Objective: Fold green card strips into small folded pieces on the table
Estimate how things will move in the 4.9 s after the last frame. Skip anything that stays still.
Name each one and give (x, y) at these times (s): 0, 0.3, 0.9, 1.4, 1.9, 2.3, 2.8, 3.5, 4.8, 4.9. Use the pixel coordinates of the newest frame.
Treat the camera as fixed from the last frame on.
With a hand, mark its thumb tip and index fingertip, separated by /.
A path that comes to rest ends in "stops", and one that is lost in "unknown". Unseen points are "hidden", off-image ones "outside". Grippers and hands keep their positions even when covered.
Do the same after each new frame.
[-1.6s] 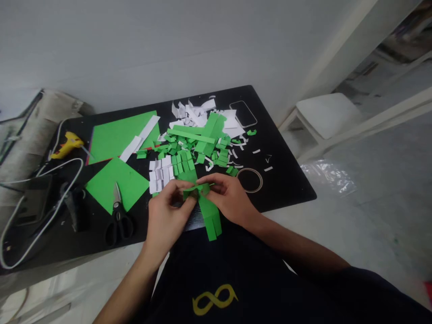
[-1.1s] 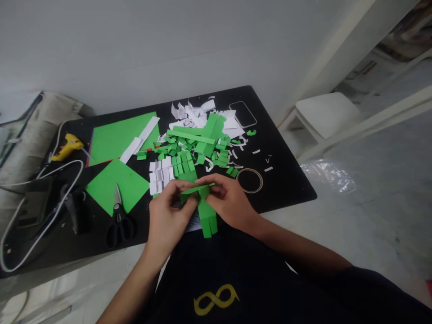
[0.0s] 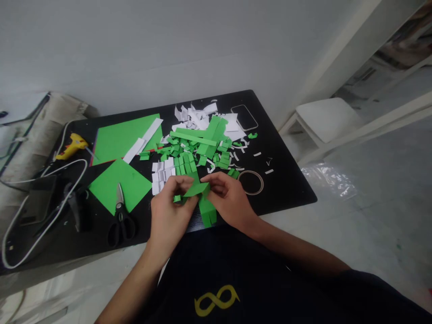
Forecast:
green folded card strip: (204, 201) (206, 205) (207, 210) (208, 214) (207, 210) (208, 215) (205, 209) (200, 211) (206, 212) (206, 212)
left hand: (196, 192)/(193, 183) (197, 190)/(194, 183) (197, 192)/(195, 186) (199, 190)/(196, 184) (198, 189)/(196, 186) (196, 191)/(197, 186) (192, 193)/(199, 185) (195, 198)/(194, 194) (202, 202)/(200, 199) (201, 201)/(200, 199)
right hand: (201, 191)/(201, 183) (199, 191)/(203, 182) (204, 189)/(201, 186) (202, 190)/(200, 184) (199, 190)/(200, 181) (205, 192)/(201, 184) (206, 184)/(203, 183) (200, 200)/(197, 193) (201, 197)/(200, 197) (200, 198)/(199, 197)

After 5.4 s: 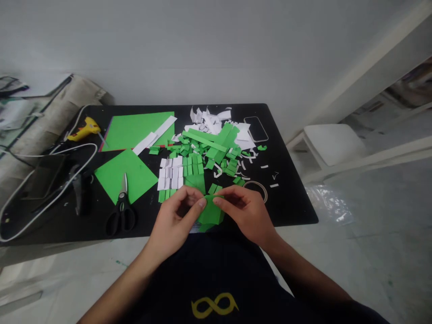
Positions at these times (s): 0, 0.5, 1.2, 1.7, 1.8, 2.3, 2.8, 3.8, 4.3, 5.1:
green folded card strip: (211, 212) (207, 211) (211, 204) (210, 181) (211, 182) (205, 181) (207, 184) (212, 187) (212, 187) (184, 216)
left hand: (205, 199)/(204, 202) (199, 195)/(199, 202) (202, 202)/(204, 201) (197, 204)/(204, 206) (194, 204)/(196, 199) (205, 201)/(200, 211) (208, 203)/(201, 216) (207, 204)/(203, 216) (209, 206)/(204, 211) (208, 208)/(208, 202)
right hand: (208, 203)/(213, 198) (213, 194)/(217, 198) (220, 192)/(220, 194) (211, 204)/(212, 194) (209, 204)/(212, 195) (207, 203)/(212, 196) (208, 207)/(213, 199) (210, 207)/(214, 205) (208, 207)/(213, 204) (210, 213)/(209, 208)

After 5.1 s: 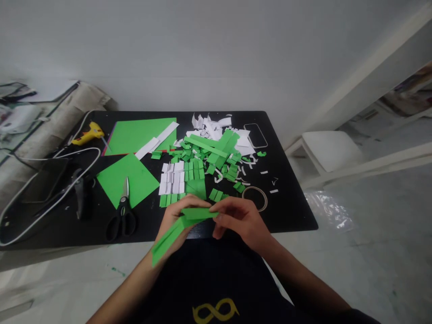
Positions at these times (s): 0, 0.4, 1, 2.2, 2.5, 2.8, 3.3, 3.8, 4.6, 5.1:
green folded card strip: (186, 221) (203, 206) (201, 212) (200, 203) (202, 198) (200, 195) (196, 198) (195, 203) (194, 204) (200, 206)
left hand: (210, 213)/(209, 207) (182, 200)/(188, 183) (192, 208)/(189, 199) (191, 218)/(178, 194) (179, 205)/(177, 197) (174, 212)/(174, 192) (198, 220)/(203, 208) (202, 217)/(203, 216) (200, 206)/(193, 190) (196, 204)/(195, 198)
right hand: (212, 218)/(210, 213) (218, 217)/(217, 207) (214, 237)/(211, 218) (219, 217)/(222, 209) (219, 224)/(220, 205) (215, 219)/(218, 202) (212, 221)/(212, 206) (213, 221)/(213, 215) (215, 206)/(218, 198) (220, 203)/(212, 199)

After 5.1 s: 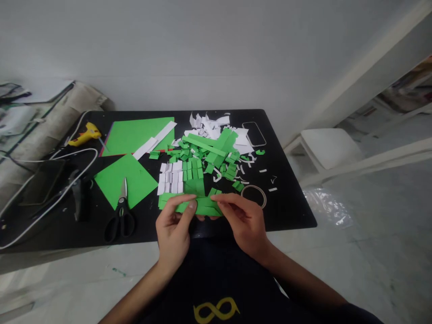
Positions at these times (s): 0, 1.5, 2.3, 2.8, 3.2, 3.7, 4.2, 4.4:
green folded card strip: (198, 205) (209, 218) (203, 202) (209, 216) (212, 221) (208, 217) (213, 217) (214, 219)
left hand: (194, 204)/(193, 197) (206, 206)/(208, 213) (200, 199)/(200, 203) (204, 206)/(207, 202) (200, 204)/(206, 199) (203, 207)/(206, 199) (202, 210)/(207, 206) (202, 211)/(207, 210)
right hand: (218, 202)/(210, 198) (212, 206)/(211, 200) (219, 200)/(220, 184) (216, 202)/(216, 200) (220, 210)/(213, 195) (215, 206)/(213, 202) (215, 209)/(212, 204) (217, 207)/(213, 205)

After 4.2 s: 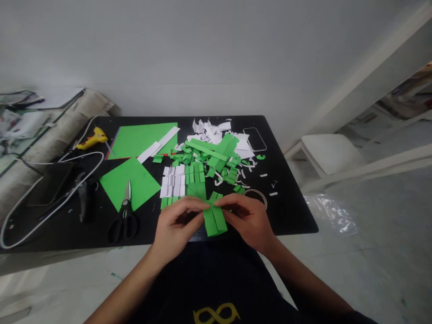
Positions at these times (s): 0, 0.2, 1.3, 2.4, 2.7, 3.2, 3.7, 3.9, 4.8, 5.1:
green folded card strip: (215, 220) (216, 221) (213, 209) (212, 200) (215, 195) (215, 193) (210, 207) (211, 207) (213, 194) (212, 201)
left hand: (204, 213)/(209, 209) (204, 214)/(209, 212) (206, 206)/(201, 198) (200, 213)/(209, 218) (197, 209)/(204, 210) (217, 224)/(208, 200) (213, 209)/(208, 202) (211, 210)/(207, 206) (205, 216)/(205, 206) (206, 217)/(207, 214)
right hand: (216, 211)/(214, 206) (218, 210)/(214, 208) (212, 209)/(216, 197) (224, 203)/(222, 191) (215, 206)/(222, 190) (218, 201)/(219, 195) (218, 197)/(212, 196) (218, 197)/(212, 196) (213, 208)/(214, 196) (213, 210)/(214, 205)

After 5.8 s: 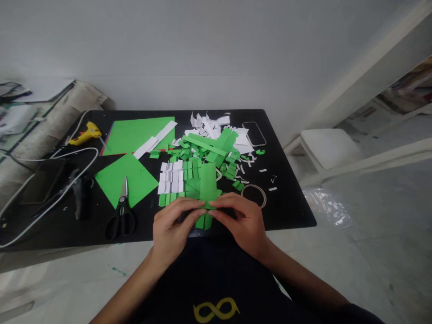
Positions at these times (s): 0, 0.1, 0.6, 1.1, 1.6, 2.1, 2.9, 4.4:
green folded card strip: (207, 195) (205, 194) (203, 193) (202, 194) (206, 193) (206, 217) (209, 203) (209, 202)
left hand: (204, 210)/(206, 205) (202, 209)/(204, 207) (201, 208)/(202, 209) (199, 211)/(206, 210) (200, 207)/(194, 198) (195, 209)/(205, 211) stops
right hand: (208, 212)/(208, 205) (208, 212)/(208, 206) (209, 211)/(209, 205) (214, 208)/(210, 205) (212, 211)/(212, 195) (220, 207)/(212, 208) (209, 214)/(211, 208) (212, 211)/(214, 206)

